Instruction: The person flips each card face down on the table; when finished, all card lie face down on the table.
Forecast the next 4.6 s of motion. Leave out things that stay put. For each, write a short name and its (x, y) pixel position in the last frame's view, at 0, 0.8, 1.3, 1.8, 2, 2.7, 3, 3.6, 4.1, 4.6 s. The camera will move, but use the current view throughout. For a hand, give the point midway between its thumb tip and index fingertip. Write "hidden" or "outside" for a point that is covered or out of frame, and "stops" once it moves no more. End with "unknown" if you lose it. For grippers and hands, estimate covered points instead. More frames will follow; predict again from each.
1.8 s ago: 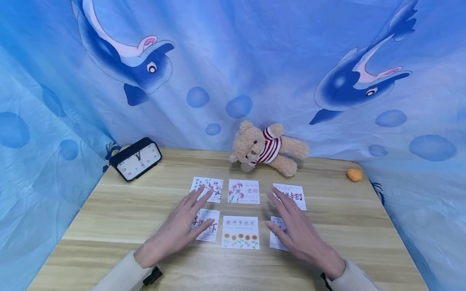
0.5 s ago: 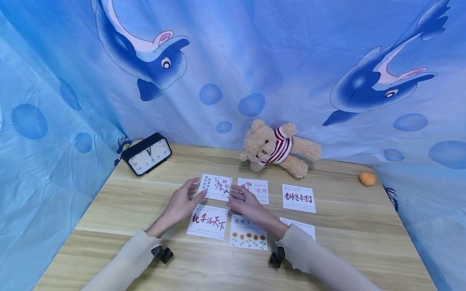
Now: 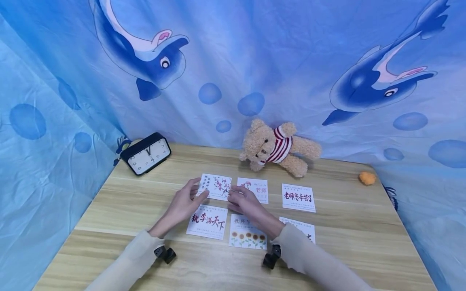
left hand: (199, 185) (204, 189) (208, 187) (213, 186) (211, 183) (197, 181) (195, 181) (196, 186) stops
right hand: (227, 193) (229, 189) (225, 182) (215, 181) (213, 182) (220, 183) (223, 182) stops

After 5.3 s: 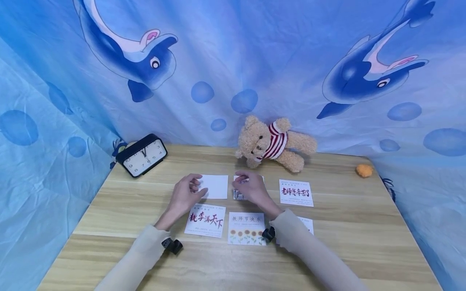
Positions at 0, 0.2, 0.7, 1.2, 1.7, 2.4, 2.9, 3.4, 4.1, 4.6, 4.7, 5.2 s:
left hand: (198, 184) (206, 184) (225, 186) (233, 187) (234, 189) (235, 190) (241, 191) (248, 187) (242, 186) (236, 182) (235, 182) (234, 187)
right hand: (230, 180) (237, 177) (254, 178) (261, 182) (262, 186) (264, 186) (264, 181) (257, 181) (251, 185) (258, 185) (259, 186) (264, 186)

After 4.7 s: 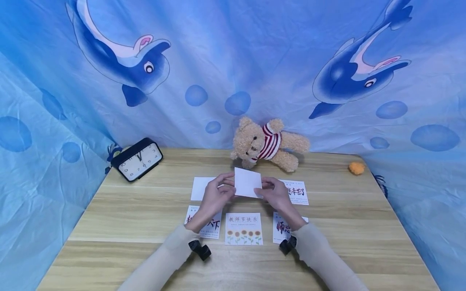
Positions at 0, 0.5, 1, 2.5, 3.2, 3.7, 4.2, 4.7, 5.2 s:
left hand: (231, 183) (230, 188) (230, 190) (242, 189) (268, 190) (276, 190) (279, 191) (281, 193) (283, 189)
right hand: (255, 186) (260, 186) (260, 188) (272, 179) (295, 184) (304, 188) (303, 188) (307, 186) (307, 178)

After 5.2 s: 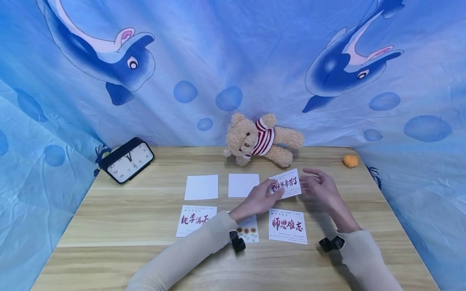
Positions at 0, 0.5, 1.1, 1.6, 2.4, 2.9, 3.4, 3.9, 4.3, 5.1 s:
left hand: (277, 185) (279, 183) (274, 182) (268, 181) (268, 183) (269, 190) (270, 190) (267, 182) (251, 187) (202, 204)
right hand: (302, 173) (287, 178) (280, 185) (288, 183) (297, 184) (298, 184) (297, 183) (291, 184) (275, 189) (232, 215)

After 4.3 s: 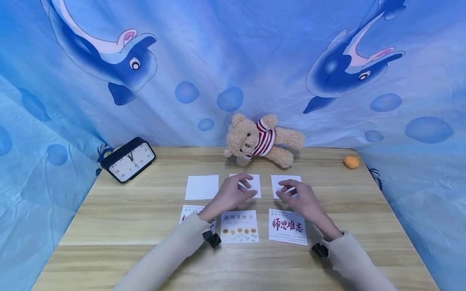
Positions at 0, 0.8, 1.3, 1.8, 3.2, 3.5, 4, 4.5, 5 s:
left hand: (251, 187) (203, 203) (183, 207) (181, 212) (180, 218) (185, 221) (192, 220) (196, 218) (186, 215)
right hand: (275, 190) (232, 215) (214, 222) (208, 225) (210, 222) (210, 217) (204, 216) (197, 222) (201, 220)

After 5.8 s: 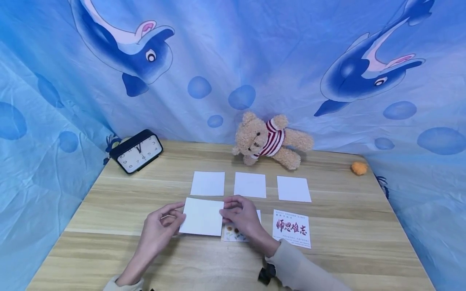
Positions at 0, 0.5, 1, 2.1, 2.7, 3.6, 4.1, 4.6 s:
left hand: (179, 212) (180, 216) (180, 218) (189, 215) (215, 221) (227, 226) stops
right hand: (217, 209) (216, 210) (214, 212) (226, 205) (248, 203) (260, 220) (261, 222) (264, 221)

